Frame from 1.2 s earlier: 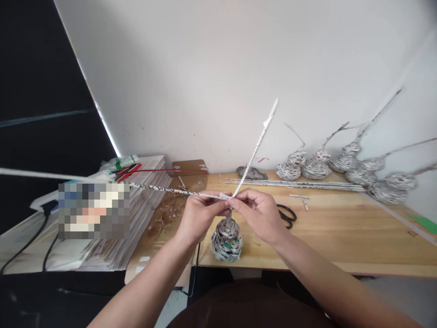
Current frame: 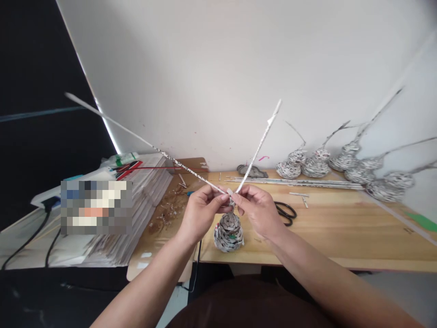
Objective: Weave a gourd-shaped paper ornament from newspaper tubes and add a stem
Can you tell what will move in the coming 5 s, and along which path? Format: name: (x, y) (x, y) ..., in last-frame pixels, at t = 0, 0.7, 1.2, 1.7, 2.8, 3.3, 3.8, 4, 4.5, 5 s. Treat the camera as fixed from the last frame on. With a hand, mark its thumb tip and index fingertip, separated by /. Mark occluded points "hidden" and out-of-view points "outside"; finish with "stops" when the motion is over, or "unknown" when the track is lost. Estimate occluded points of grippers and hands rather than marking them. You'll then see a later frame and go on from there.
woven newspaper gourd with long tube stems: (229, 232) (230, 230) (236, 229) (235, 230) (229, 222) (230, 224) (224, 224) (221, 225) (220, 229) (229, 226)
right hand: (230, 194)/(236, 199) (227, 196)/(234, 197) (227, 193)/(235, 195) (230, 195)/(229, 194) (229, 190)/(232, 194) (234, 193)/(236, 195) (232, 203)/(227, 196) (231, 199)/(230, 201) (230, 198)/(231, 200) (230, 193)/(231, 196)

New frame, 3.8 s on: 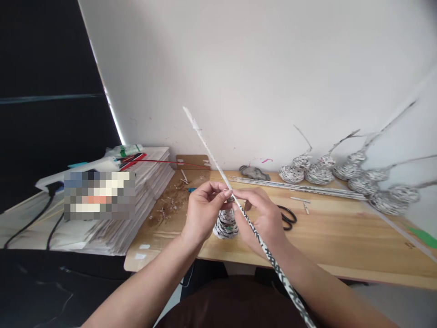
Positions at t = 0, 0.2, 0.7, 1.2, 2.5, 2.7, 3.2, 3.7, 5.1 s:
woven newspaper gourd with long tube stems: (226, 223) (223, 224) (222, 227) (230, 225) (233, 230) stops
left hand: (235, 191)/(227, 192) (236, 194)/(230, 195) (234, 195)/(230, 196) (236, 191)/(230, 194) (238, 194)/(232, 199) (238, 193)/(232, 198) (243, 196)/(236, 201) stops
right hand: (235, 203)/(231, 195) (234, 199)/(233, 200) (233, 198)/(234, 200) (234, 193)/(235, 195) (234, 190)/(236, 195) (235, 190)/(237, 191) (240, 192)/(242, 195) (237, 193)/(235, 192) (239, 193)/(234, 192)

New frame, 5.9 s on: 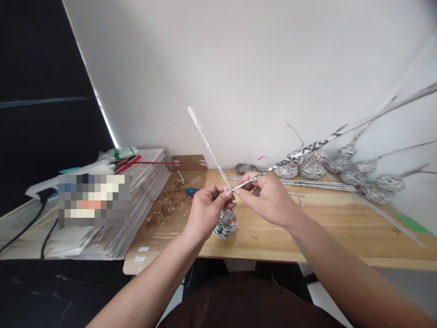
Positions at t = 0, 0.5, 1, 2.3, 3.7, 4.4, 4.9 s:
woven newspaper gourd with long tube stems: (226, 223) (226, 223) (224, 222) (221, 214) (164, 218) (156, 223) (157, 216)
blue hot glue gun: (191, 191) (191, 191) (191, 191) (191, 191) (197, 194) (225, 202) (228, 227)
left hand: (237, 191)/(232, 195) (240, 192)/(234, 196) (239, 192)/(230, 190) (234, 185)/(229, 190) (164, 199)/(162, 202) (169, 216)/(169, 217) (172, 226)/(169, 223)
right hand: (235, 191)/(236, 192) (238, 191)/(232, 186) (237, 195)/(234, 193) (239, 184)/(236, 187) (190, 205)/(196, 207) (227, 214)/(220, 222) (223, 241)/(218, 244)

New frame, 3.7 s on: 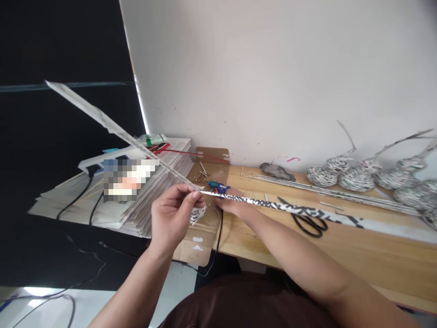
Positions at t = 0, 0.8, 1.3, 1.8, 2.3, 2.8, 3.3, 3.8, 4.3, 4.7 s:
blue hot glue gun: (220, 189) (269, 205) (270, 234) (268, 239) (264, 246) (264, 245) (267, 243) (243, 190) (220, 189) (221, 191)
left hand: (199, 191)/(196, 193) (203, 209)/(202, 210) (208, 220)/(205, 217) (209, 223)/(205, 218) (209, 221)/(202, 220) (209, 221)/(203, 220) (209, 223)/(204, 221) (201, 228)/(198, 225) (199, 228)/(196, 227) (206, 214)/(202, 216)
right hand: (213, 198)/(219, 201) (269, 220)/(256, 225) (261, 247)/(255, 248) unknown

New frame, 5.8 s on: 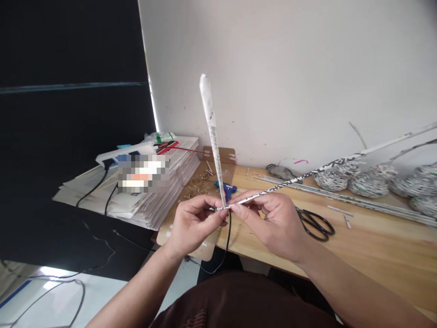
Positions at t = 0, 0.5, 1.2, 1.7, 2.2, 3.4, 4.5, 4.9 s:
woven newspaper gourd with long tube stems: (214, 218) (219, 220) (217, 224) (221, 222) (222, 219) (231, 217) (251, 230) (254, 232)
left hand: (228, 213)/(224, 212) (230, 209)/(225, 210) (235, 206)/(229, 207) (237, 202)/(231, 205) (230, 194)/(224, 197) (240, 188)/(233, 191) (261, 208)/(257, 204) (262, 204)/(255, 207)
right hand: (233, 207)/(225, 207) (235, 205)/(229, 209) (238, 201)/(236, 206) (242, 197)/(241, 206) (255, 195)/(253, 191) (268, 193)/(267, 196) (265, 200)/(272, 208) (261, 205)/(263, 205)

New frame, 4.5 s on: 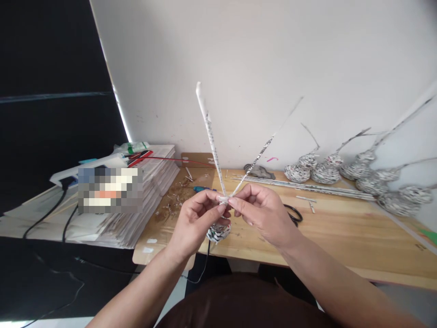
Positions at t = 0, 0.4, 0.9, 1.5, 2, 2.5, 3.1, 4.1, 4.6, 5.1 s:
woven newspaper gourd with long tube stems: (218, 230) (222, 231) (228, 230) (226, 232) (227, 232) (227, 230) (228, 232) (227, 234) stops
left hand: (227, 207)/(225, 204) (227, 203)/(224, 207) (231, 202)/(227, 207) (231, 202)/(225, 206) (234, 205)/(230, 211) (232, 200)/(228, 203) (233, 202)/(230, 206) (238, 203)/(231, 208) (237, 203)/(230, 206) (242, 213)/(234, 210)
right hand: (229, 199)/(237, 205) (226, 204)/(230, 204) (230, 203)/(235, 207) (234, 206)/(236, 205) (234, 208)/(239, 210) (243, 206)/(242, 199) (246, 205)/(243, 202) (239, 207)/(241, 205) (242, 200)/(240, 206) (239, 206)/(247, 214)

